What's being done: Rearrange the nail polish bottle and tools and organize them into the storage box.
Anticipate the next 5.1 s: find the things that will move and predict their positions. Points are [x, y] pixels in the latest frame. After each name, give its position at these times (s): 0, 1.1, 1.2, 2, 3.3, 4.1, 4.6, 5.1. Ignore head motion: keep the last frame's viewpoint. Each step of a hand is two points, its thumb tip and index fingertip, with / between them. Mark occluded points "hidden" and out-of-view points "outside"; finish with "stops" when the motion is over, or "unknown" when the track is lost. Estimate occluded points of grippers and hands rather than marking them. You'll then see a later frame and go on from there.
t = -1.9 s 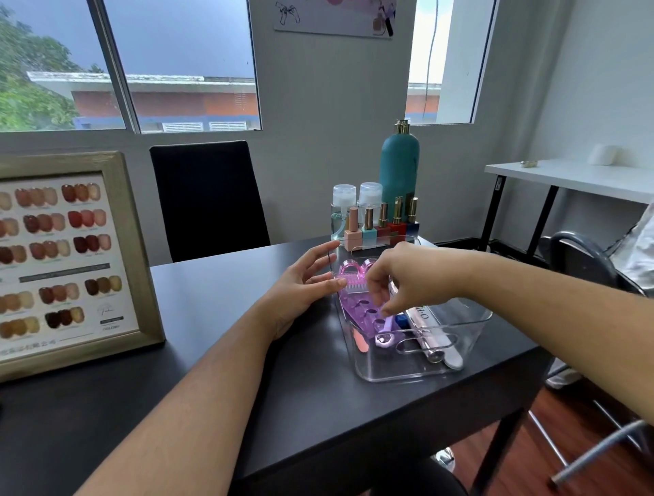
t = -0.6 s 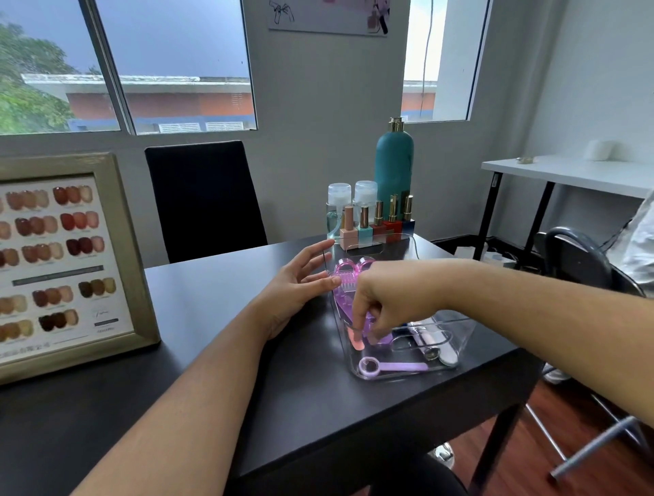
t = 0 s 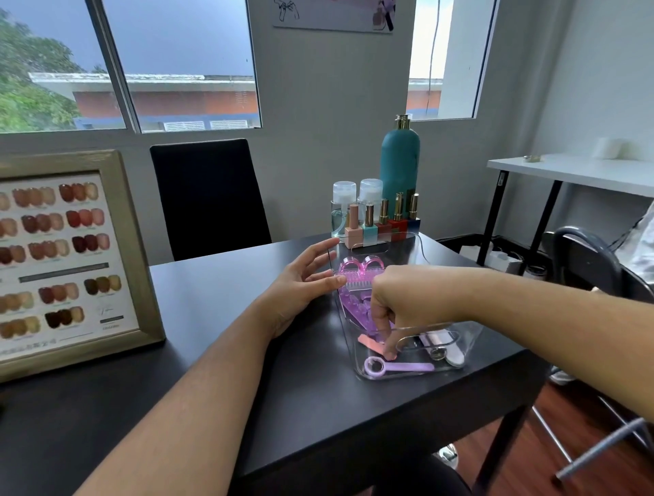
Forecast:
small coral nail file: [374, 346] [395, 354] stops
purple toe separator: [368, 306] [368, 306] [368, 306] [379, 318] [374, 312] stops
pale pink nail drill pen: [430, 339] [430, 339] [430, 339] [430, 339] [430, 339] [422, 321] [421, 322] [413, 316]
left hand: [351, 282]/[345, 240] [340, 273]/[336, 235] [340, 274]/[337, 234] stops
right hand: [378, 359]/[388, 340] [354, 323]/[360, 312] [354, 325]/[359, 312] [373, 317]/[375, 309] [385, 325]/[381, 303] [403, 316]/[395, 297] [387, 311]/[384, 295] [409, 334]/[389, 302]

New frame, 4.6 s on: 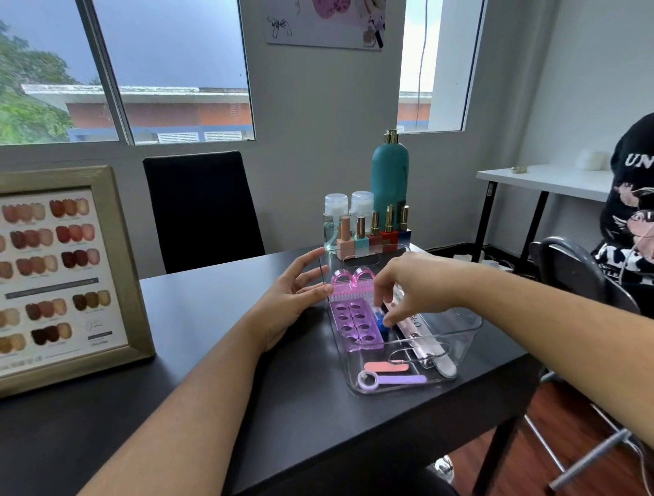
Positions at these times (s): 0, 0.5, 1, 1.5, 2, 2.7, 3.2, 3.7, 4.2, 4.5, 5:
lilac ring-headed magnet wand: [391, 379] [391, 379] [391, 379] [391, 379] [391, 379] [391, 379] [391, 379] [391, 379] [392, 381] [379, 363] [379, 361]
small coral nail file: [386, 366] [386, 366] [386, 366] [386, 366] [386, 366] [386, 366] [386, 366] [386, 366] [386, 366] [374, 355] [377, 353]
pale pink nail drill pen: [412, 333] [404, 327] [405, 327] [405, 327] [407, 328] [421, 352] stops
right hand: [378, 323]/[375, 307] [400, 346]/[380, 314] [368, 282]/[367, 267] [361, 286]/[368, 269] [379, 307]/[386, 299] [367, 311]/[366, 296] [359, 288]/[363, 269] [359, 280]/[365, 263] [389, 383]/[396, 357] [377, 369]/[381, 348] [376, 366]/[380, 352]

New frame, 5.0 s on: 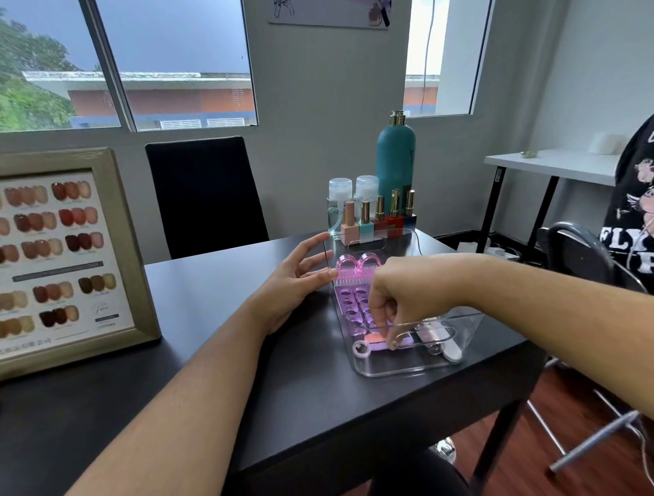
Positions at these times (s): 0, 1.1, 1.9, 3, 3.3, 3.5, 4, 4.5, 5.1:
purple toe separator: [364, 304] [369, 320] [366, 305] [373, 298] [371, 309] [369, 309] [369, 309] [369, 311] [478, 263]
right hand: [381, 349]/[385, 336] [370, 322]/[367, 323] [380, 338]/[387, 328] [376, 310]/[376, 302] [379, 321]/[372, 307] [383, 326]/[373, 311] [389, 342]/[388, 338] [381, 323]/[372, 315] [385, 281]/[386, 279]

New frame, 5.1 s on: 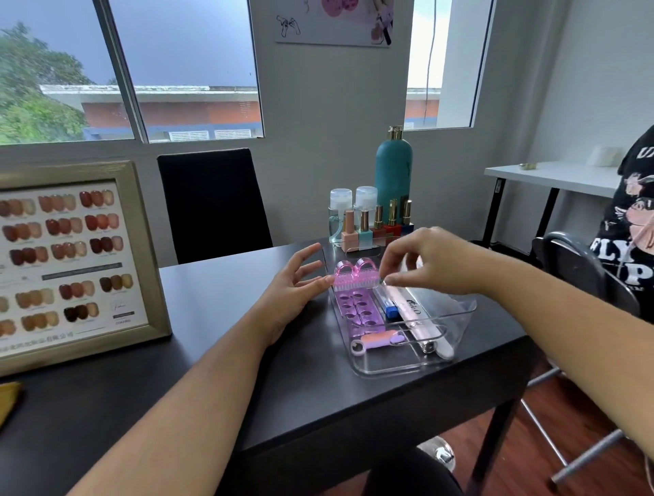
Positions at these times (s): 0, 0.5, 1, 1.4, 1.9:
clear plastic storage box: [398, 312] [393, 313] [417, 286] [430, 264] [424, 260]
left hand: [335, 277]/[325, 243] [375, 361]/[345, 285] [411, 315]/[378, 261] [436, 291]/[395, 248] [438, 283]/[392, 245]
right hand: [379, 283]/[379, 281] [440, 356]/[428, 275] [466, 315]/[454, 271] [471, 292]/[464, 259] [461, 287]/[458, 253]

